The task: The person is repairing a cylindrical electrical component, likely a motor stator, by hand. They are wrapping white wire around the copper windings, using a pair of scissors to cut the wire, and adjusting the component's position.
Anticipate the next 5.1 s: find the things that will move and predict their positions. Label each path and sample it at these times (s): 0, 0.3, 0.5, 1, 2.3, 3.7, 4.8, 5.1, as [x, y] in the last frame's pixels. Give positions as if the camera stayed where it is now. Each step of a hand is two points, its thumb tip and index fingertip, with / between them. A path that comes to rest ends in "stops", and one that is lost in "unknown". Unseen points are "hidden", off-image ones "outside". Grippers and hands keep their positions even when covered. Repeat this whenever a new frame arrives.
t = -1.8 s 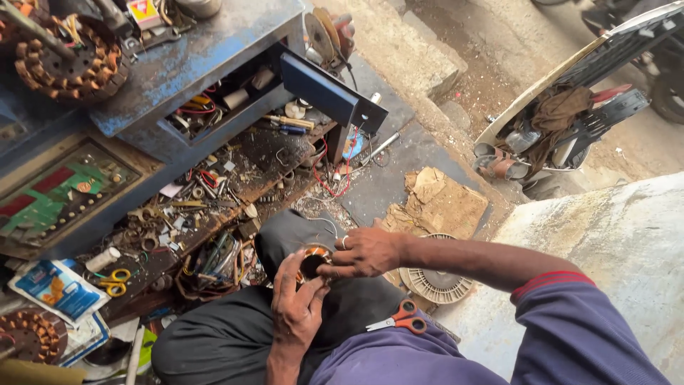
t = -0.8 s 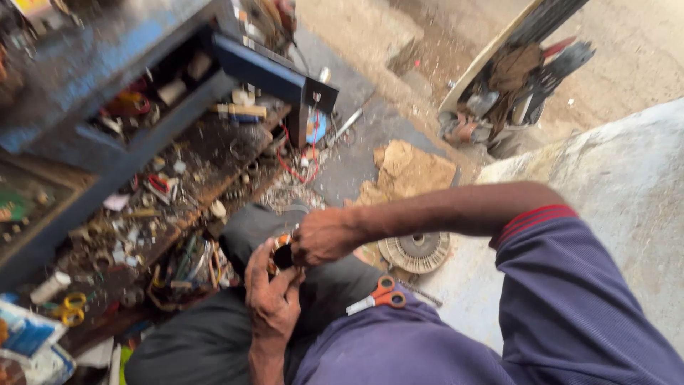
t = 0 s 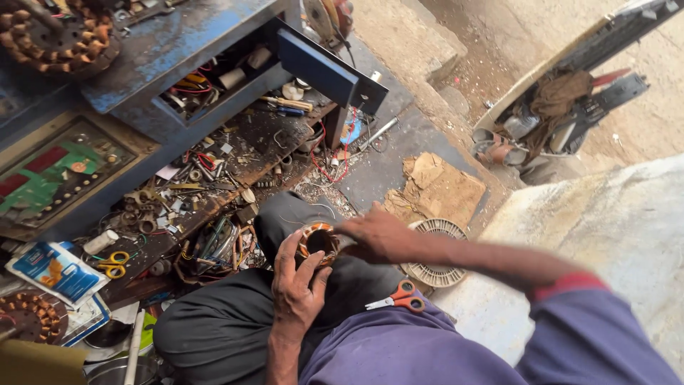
white binding thread: [344, 244] [349, 276] [331, 288] [347, 305] [335, 277] [275, 286] [278, 277] [278, 277]
left hand: [329, 270]/[320, 254] [344, 291]/[340, 266] [357, 332]/[357, 327] [341, 328]/[340, 320] [324, 303]/[322, 298] [296, 271]/[288, 263] [296, 276]/[304, 263] [300, 279]/[305, 266]
right hand: [348, 253]/[336, 230] [352, 293]/[347, 275] [379, 326]/[375, 311] [366, 311]/[366, 308] [347, 281]/[355, 286] [339, 282]/[338, 274] [342, 289]/[339, 276] [340, 289]/[339, 275]

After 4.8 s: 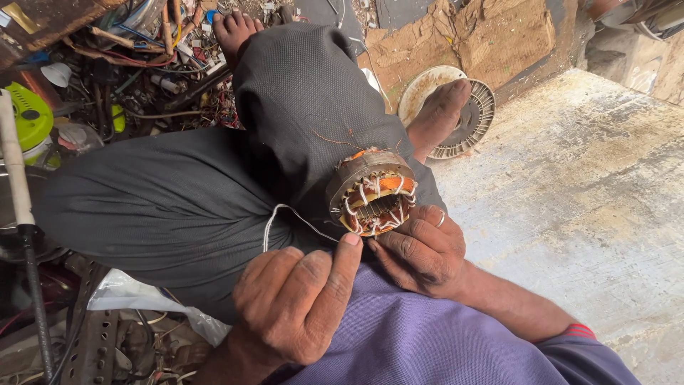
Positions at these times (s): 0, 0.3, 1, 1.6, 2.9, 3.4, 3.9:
white binding thread: [286, 210] [287, 209] [285, 206] [287, 207] [310, 222] [304, 221] [303, 226]
left hand: [332, 252]/[351, 234] [338, 259]/[352, 242] [348, 257]/[352, 245] [356, 258]/[356, 249] [393, 289]/[405, 269] [388, 291]/[397, 276] [351, 287]/[356, 276]
right hand: [371, 242]/[378, 232] [369, 241]/[378, 232] [368, 242]/[379, 238] [369, 244]/[381, 238] [424, 246]/[401, 251] [406, 280]/[401, 275] [403, 233]/[406, 232]

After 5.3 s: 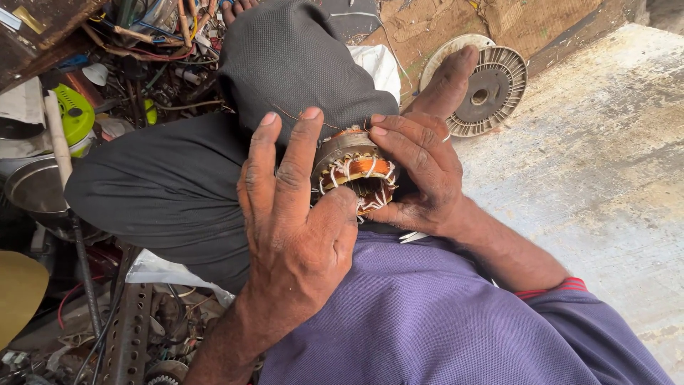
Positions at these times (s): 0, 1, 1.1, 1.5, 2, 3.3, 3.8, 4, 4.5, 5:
copper-wound motor stator: [355, 174] [357, 172] [359, 172] [362, 174] [365, 175] [324, 171] stops
white binding thread: [360, 219] [360, 219] [360, 219] [360, 219] [360, 219] [332, 197] [325, 192] [326, 193] [325, 185] [326, 185]
left hand: [350, 196]/[342, 205] [355, 196]/[338, 210] [358, 194]/[340, 207] [362, 196]/[345, 212] [354, 201]/[334, 213] [325, 250]/[328, 242] [326, 245]/[327, 238] [328, 246]/[329, 238] [332, 241]/[334, 233] [331, 238]/[332, 232]
right hand: [354, 211]/[378, 133] [348, 212]/[374, 132] [348, 214]/[375, 133] [349, 213]/[377, 136] [362, 217]/[408, 167] [363, 208]/[361, 191] [351, 205]/[355, 204] [376, 222]/[373, 198] [347, 203]/[343, 194] [375, 208]/[372, 188]

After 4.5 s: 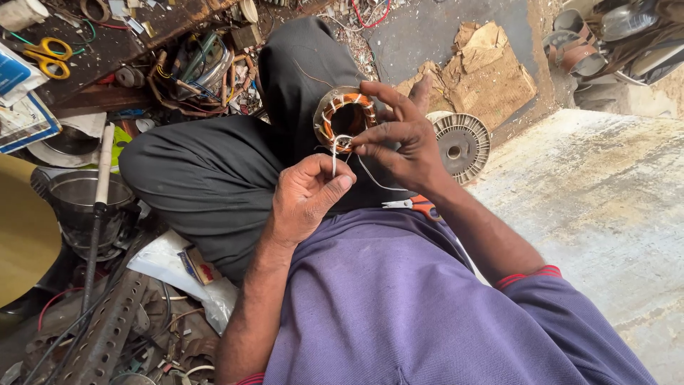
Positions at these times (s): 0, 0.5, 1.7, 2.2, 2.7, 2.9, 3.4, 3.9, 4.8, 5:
white binding thread: [340, 152] [341, 149] [376, 163] [371, 168] [377, 168] [384, 160] [368, 160] [363, 172] [352, 196] [334, 190]
left hand: [348, 180]/[348, 176] [347, 177]/[348, 174] [354, 166]/[348, 138] [362, 153]/[352, 133] [359, 160]/[352, 139] [361, 158]/[353, 138] [360, 152]/[352, 137] [349, 159]/[350, 141] [335, 206]/[336, 201] [312, 194]/[306, 179]
right hand: [359, 154]/[358, 141] [383, 144]/[381, 130] [396, 188]/[395, 171] [398, 200]/[385, 180] [410, 186]/[399, 181] [416, 172]/[405, 172] [390, 144]/[385, 157] [380, 187]/[369, 189] [395, 198]/[396, 200] [411, 179]/[412, 175]

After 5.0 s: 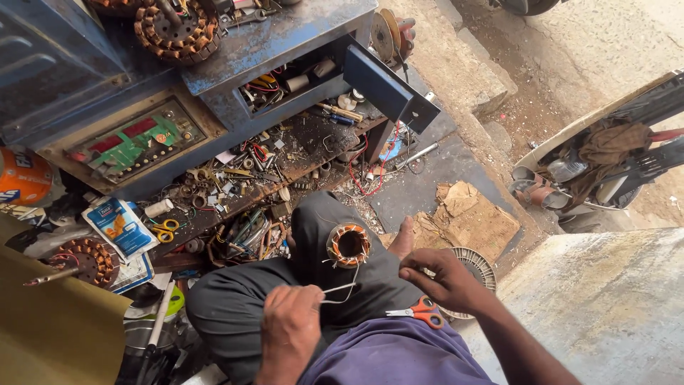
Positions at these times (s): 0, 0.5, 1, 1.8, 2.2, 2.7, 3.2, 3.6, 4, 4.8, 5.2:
copper-wound motor stator: [348, 245] [348, 245] [348, 245] [348, 256] [350, 259] [350, 255] [351, 257] [349, 253] [353, 257] [357, 250] [352, 247]
white binding thread: [342, 289] [357, 271] [360, 270] [350, 292] [347, 291] [346, 290] [366, 271] [366, 271] [366, 271] [370, 273] [378, 268]
left hand: [326, 294]/[320, 282] [371, 284]/[370, 284] [366, 281]/[364, 278] [341, 276]/[337, 268] [342, 277]/[339, 268] [340, 275]/[334, 268] [340, 267]/[339, 266] [345, 261]/[342, 264] [349, 268]/[348, 268] [355, 264]/[345, 257] [366, 290]/[360, 290]
right hand: [402, 275]/[403, 273] [383, 278]/[382, 273] [375, 278]/[379, 271] [360, 283]/[347, 228] [359, 280]/[347, 232] [355, 282]/[348, 228] [355, 271]/[349, 229] [355, 271]/[348, 228] [355, 277]/[347, 230] [390, 273]/[397, 266] [465, 316]/[467, 313]

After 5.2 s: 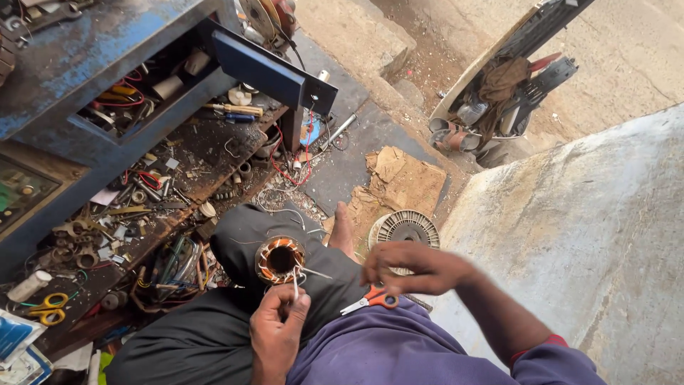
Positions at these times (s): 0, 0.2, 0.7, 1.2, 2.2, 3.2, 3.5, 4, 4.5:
white binding thread: [305, 275] [317, 277] [302, 279] [311, 270] [307, 267] [302, 263] [305, 268] [291, 266] [287, 273]
left hand: [305, 297]/[301, 298] [298, 298]/[299, 300] [308, 301]/[308, 295] [300, 302]/[287, 284] [298, 284]/[287, 271] [302, 273]/[281, 261] [293, 280]/[281, 273] [291, 280]/[286, 268] [285, 282]/[278, 274]
right hand: [391, 292]/[395, 287] [451, 300]/[448, 297] [308, 274]/[308, 258] [351, 281]/[361, 268] [339, 267]/[339, 247] [340, 254]/[344, 254] [318, 262]/[318, 254] [298, 266]/[307, 253] [297, 273]/[308, 254]

